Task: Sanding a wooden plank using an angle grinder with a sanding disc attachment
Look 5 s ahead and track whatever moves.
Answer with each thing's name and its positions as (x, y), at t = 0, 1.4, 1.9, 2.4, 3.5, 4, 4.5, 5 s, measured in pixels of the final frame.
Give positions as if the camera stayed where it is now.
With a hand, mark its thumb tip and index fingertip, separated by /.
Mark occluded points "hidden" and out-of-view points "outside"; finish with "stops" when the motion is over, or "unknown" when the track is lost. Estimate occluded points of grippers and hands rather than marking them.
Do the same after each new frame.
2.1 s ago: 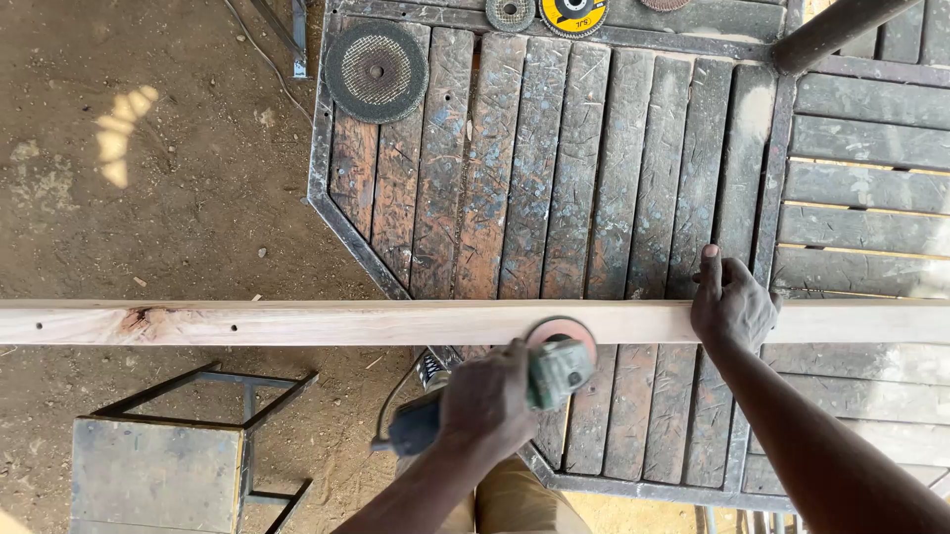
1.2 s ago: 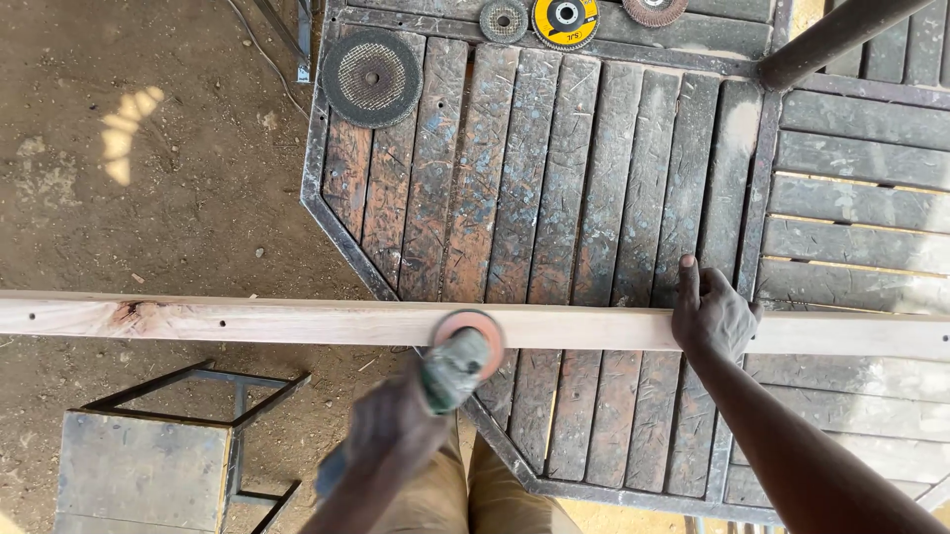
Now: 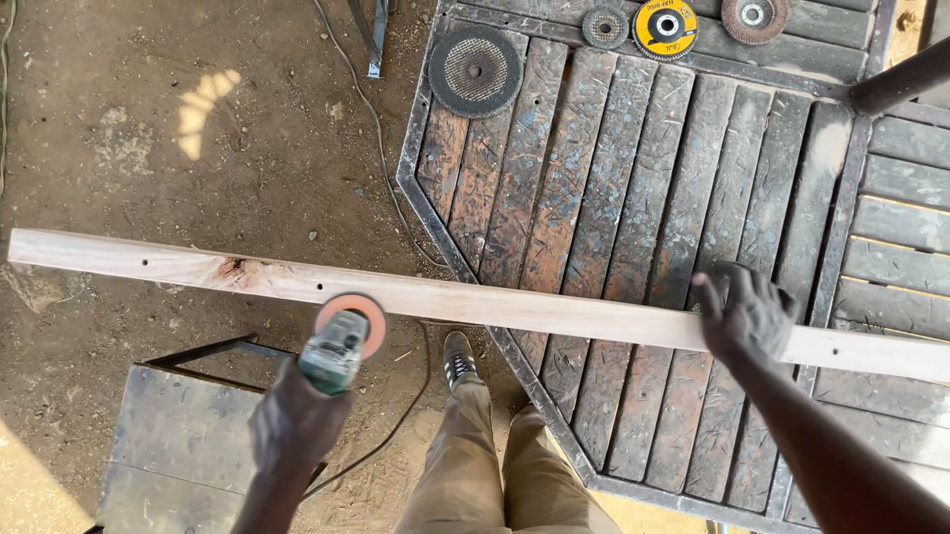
long pale wooden plank: (490, 307) (559, 338) (600, 350) (632, 349) (660, 349) (652, 348) (661, 342) (672, 347)
green angle grinder with sanding disc: (324, 371) (341, 446) (370, 416) (562, 386) (600, 418) (436, 435) (653, 418) (539, 409)
left hand: (348, 396)/(311, 376) (359, 473)/(327, 444) (376, 446)/(355, 411) (552, 414)/(544, 354) (593, 445)/(585, 388) (451, 459)/(420, 426) (638, 446)/(638, 386) (546, 440)/(526, 407)
right hand: (696, 274)/(715, 270) (620, 369)/(625, 315) (809, 306)/(837, 318) (806, 307)/(811, 321) stops

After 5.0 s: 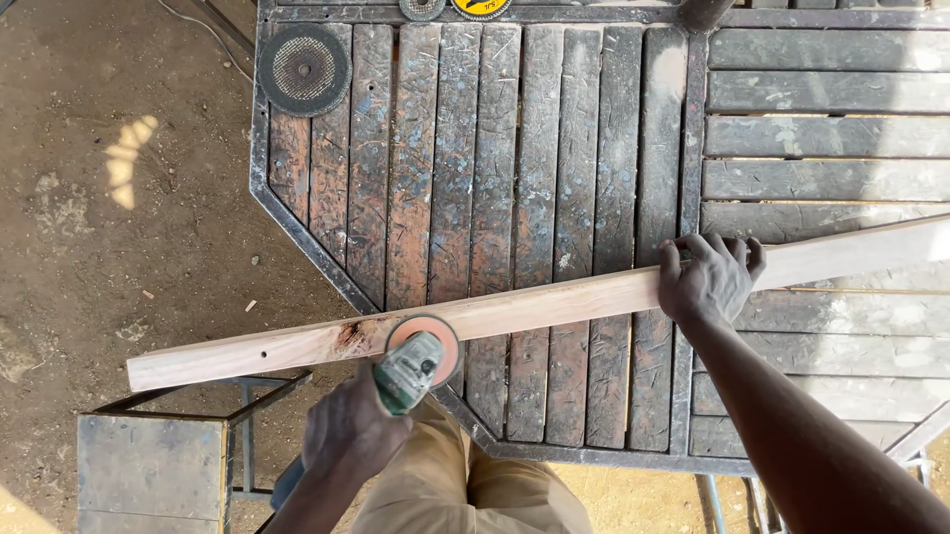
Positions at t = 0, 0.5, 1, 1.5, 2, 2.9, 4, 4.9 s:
long pale wooden plank: (549, 306) (580, 299) (519, 309) (454, 323) (441, 329) (450, 329) stops
green angle grinder with sanding disc: (392, 390) (504, 358) (184, 425) (315, 389) (85, 437) (70, 475) (185, 447) (131, 452)
left hand: (399, 419)/(378, 390) (508, 388)/(480, 334) (224, 444)/(176, 432) (315, 419)/(294, 382) (96, 458)/(71, 444) (96, 490)/(61, 484) (180, 473)/(168, 445) (145, 477)/(125, 455)
right hand: (666, 243)/(674, 254) (670, 244)/(677, 250) (676, 242)/(681, 246) (477, 263)/(502, 271) (481, 265)/(498, 275) (490, 268)/(506, 276) (481, 266)/(499, 278) (475, 268)/(491, 279)

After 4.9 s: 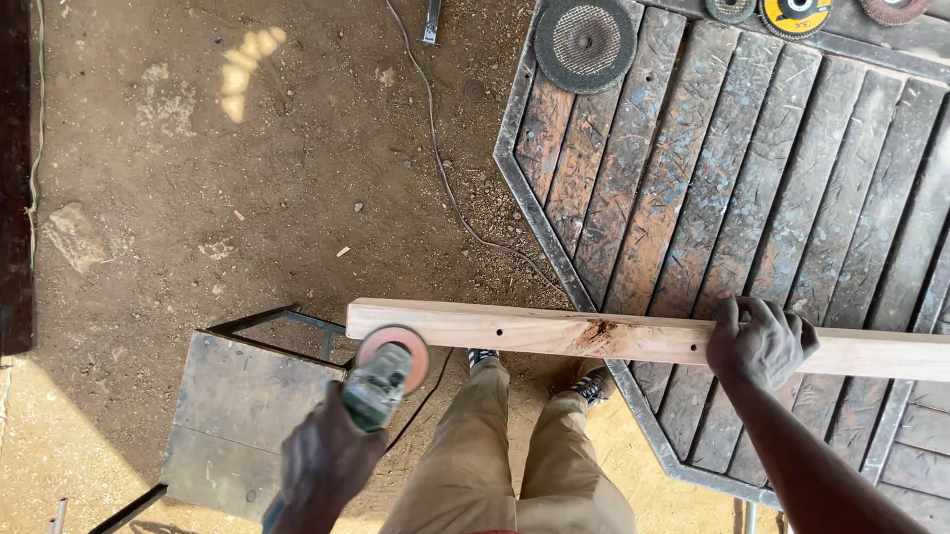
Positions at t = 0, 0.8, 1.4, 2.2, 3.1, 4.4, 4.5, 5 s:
long pale wooden plank: (653, 340) (669, 338) (735, 349) (871, 374) (852, 357) (666, 350) (639, 344) (639, 344)
green angle grinder with sanding disc: (365, 403) (415, 410) (640, 406) (757, 429) (763, 444) (518, 424) (468, 421) (324, 423)
left hand: (383, 433)/(355, 404) (426, 438)/(396, 400) (642, 434)/(613, 376) (728, 464)/(718, 436) (568, 368)/(579, 302) (338, 286)/(364, 295) (319, 274)/(352, 277) (160, 293)/(226, 293)
right hand: (727, 293)/(729, 305) (726, 290)/(726, 305) (828, 313)/(771, 288) (744, 464)/(706, 448) (748, 435)/(733, 429) (498, 427)/(503, 413) (436, 433)/(442, 410) (296, 460)/(313, 433)

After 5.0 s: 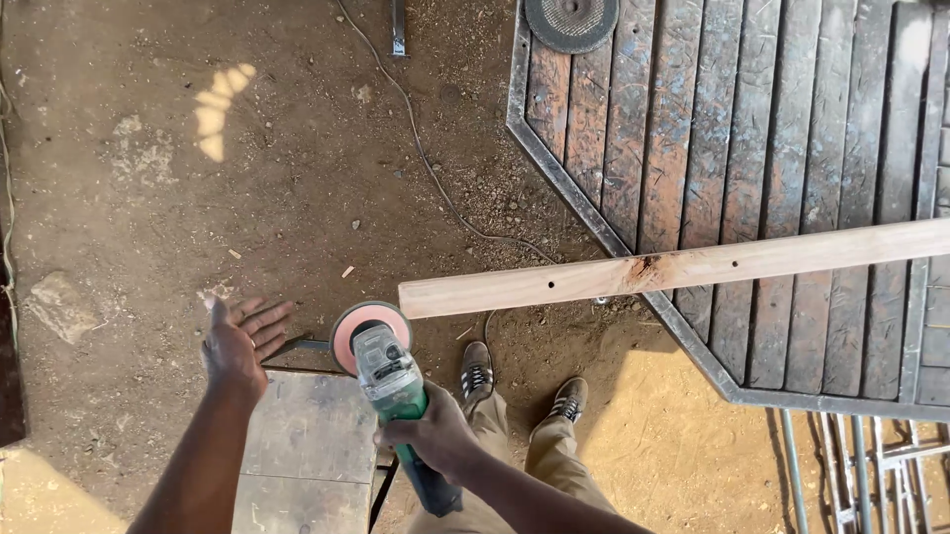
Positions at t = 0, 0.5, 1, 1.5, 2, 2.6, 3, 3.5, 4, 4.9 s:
long pale wooden plank: (680, 268) (773, 256) (781, 253) (796, 249) (796, 260) (844, 248) (869, 259) (847, 284) (849, 267) (787, 231)
green angle grinder with sanding disc: (398, 400) (739, 318) (627, 267) (483, 273) (813, 252) outside outside outside outside (726, 268)
left hand: (209, 299)/(268, 298) (414, 333)/(414, 309) (423, 355)/(415, 311) (430, 360)/(412, 310) (457, 343)/(411, 319) (659, 299)/(659, 235) (654, 316)/(668, 263) (649, 339)/(650, 275) (859, 329)/(823, 315) (771, 292)/(736, 281)
right hand: (379, 440)/(388, 414) (691, 312)/(710, 318) (576, 285)/(609, 286) (449, 299)/(481, 285) (763, 263)/(790, 267) outside outside outside (931, 342)/outside (816, 265)/(861, 195)

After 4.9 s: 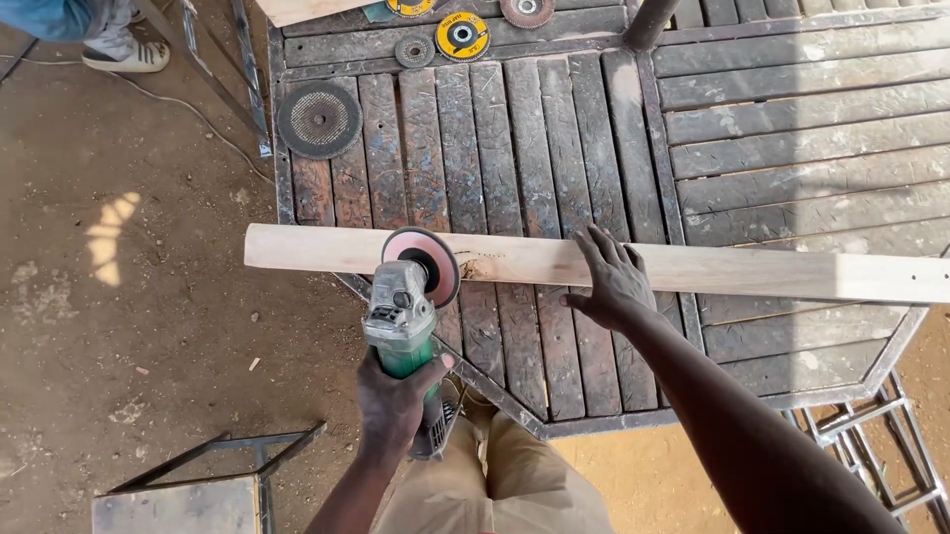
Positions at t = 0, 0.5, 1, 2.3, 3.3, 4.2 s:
long pale wooden plank: (572, 263) (559, 285) (530, 309) (496, 328) (497, 327) (506, 325)
green angle grinder with sanding disc: (407, 344) (335, 380) (259, 451) (356, 438) (233, 455) (229, 443)
left hand: (449, 357)/(426, 351) (374, 403)/(348, 382) (290, 468)/(264, 462) (362, 467)/(336, 427) (247, 478)/(237, 455) (253, 462)/(234, 447)
right hand: (563, 301)/(579, 232) (541, 318)/(552, 262) (543, 261)/(565, 290) (543, 269)/(551, 273) (538, 268)/(550, 270) (535, 271)/(545, 272)

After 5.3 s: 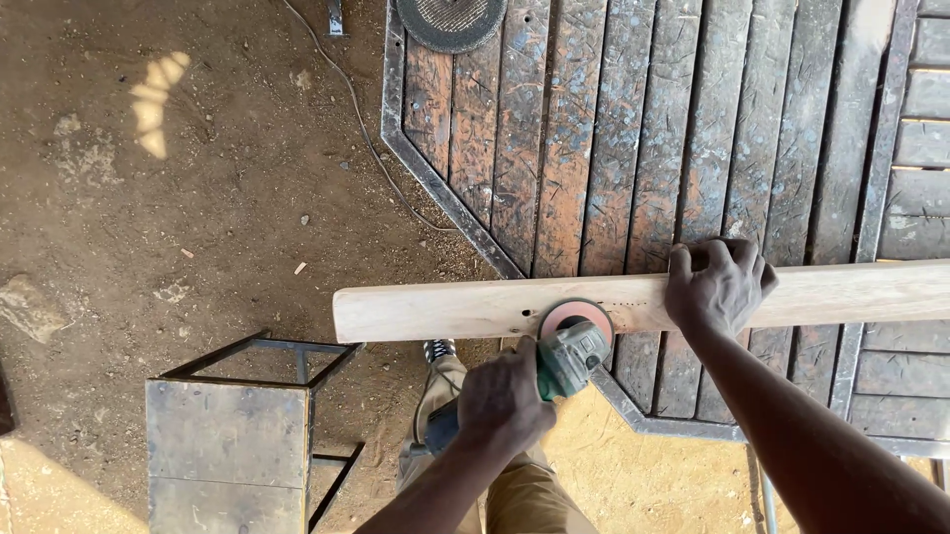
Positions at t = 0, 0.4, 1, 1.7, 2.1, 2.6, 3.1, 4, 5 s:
long pale wooden plank: (641, 303) (637, 303) (629, 299) (620, 301) (624, 301) (619, 301) (620, 301) (614, 294) (662, 287)
green angle grinder with sanding disc: (549, 374) (358, 395) (442, 401) (482, 397) (294, 385) (430, 387) (399, 371) (473, 383) (603, 369)
left hand: (542, 410)/(526, 353) (370, 425)/(343, 387) (449, 418)/(423, 385) (492, 423)/(459, 394) (322, 410)/(293, 396) (438, 416)/(412, 376) (421, 402)/(396, 372) (478, 419)/(452, 382) (594, 402)/(579, 353)
right hand: (681, 249)/(689, 248) (682, 248)/(690, 251) (684, 249)/(689, 253) (680, 249)/(688, 252) (680, 250)/(690, 254) (680, 248)/(688, 254) (681, 247)/(690, 251) (676, 241)/(686, 246) (806, 245)/(833, 252)

